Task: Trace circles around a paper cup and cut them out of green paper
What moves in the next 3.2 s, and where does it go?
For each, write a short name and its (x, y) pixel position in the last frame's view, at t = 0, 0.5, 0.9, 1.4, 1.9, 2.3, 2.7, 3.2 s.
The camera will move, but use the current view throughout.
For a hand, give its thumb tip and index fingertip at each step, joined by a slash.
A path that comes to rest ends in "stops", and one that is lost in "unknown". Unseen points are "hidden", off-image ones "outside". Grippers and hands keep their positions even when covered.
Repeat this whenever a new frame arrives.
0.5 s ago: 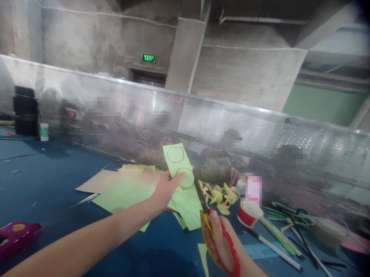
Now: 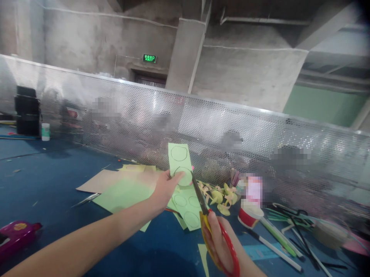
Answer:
green paper strip with two traced circles: (180, 164) (183, 162) (191, 170) stops
left hand: (185, 171)/(186, 172) (186, 172)/(189, 174) (194, 181)/(193, 185) (196, 183)/(195, 188) (197, 183)/(196, 188) (196, 182)/(195, 188) (195, 182)/(194, 186) (194, 181)/(193, 182)

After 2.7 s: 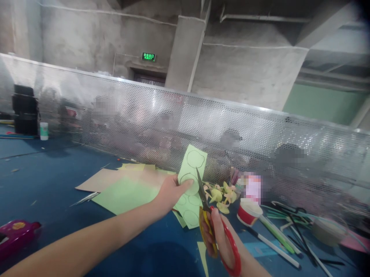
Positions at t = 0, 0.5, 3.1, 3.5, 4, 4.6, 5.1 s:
green paper strip with two traced circles: (192, 169) (192, 169) hidden (203, 178) stops
right hand: (208, 206)/(208, 236) (207, 206)/(208, 235) (205, 205)/(202, 234) (207, 203)/(203, 231) stops

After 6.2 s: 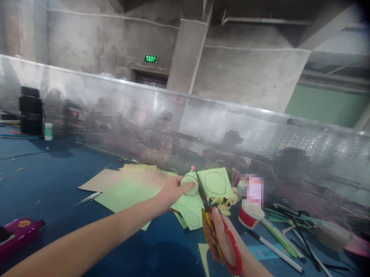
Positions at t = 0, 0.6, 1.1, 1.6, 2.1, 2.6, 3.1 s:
green paper strip with two traced circles: (206, 183) (206, 186) (205, 187) (205, 189) (206, 193) stops
right hand: (208, 205)/(210, 236) (207, 204)/(211, 236) (206, 205)/(211, 235) (204, 206)/(207, 235) (205, 205)/(205, 231) stops

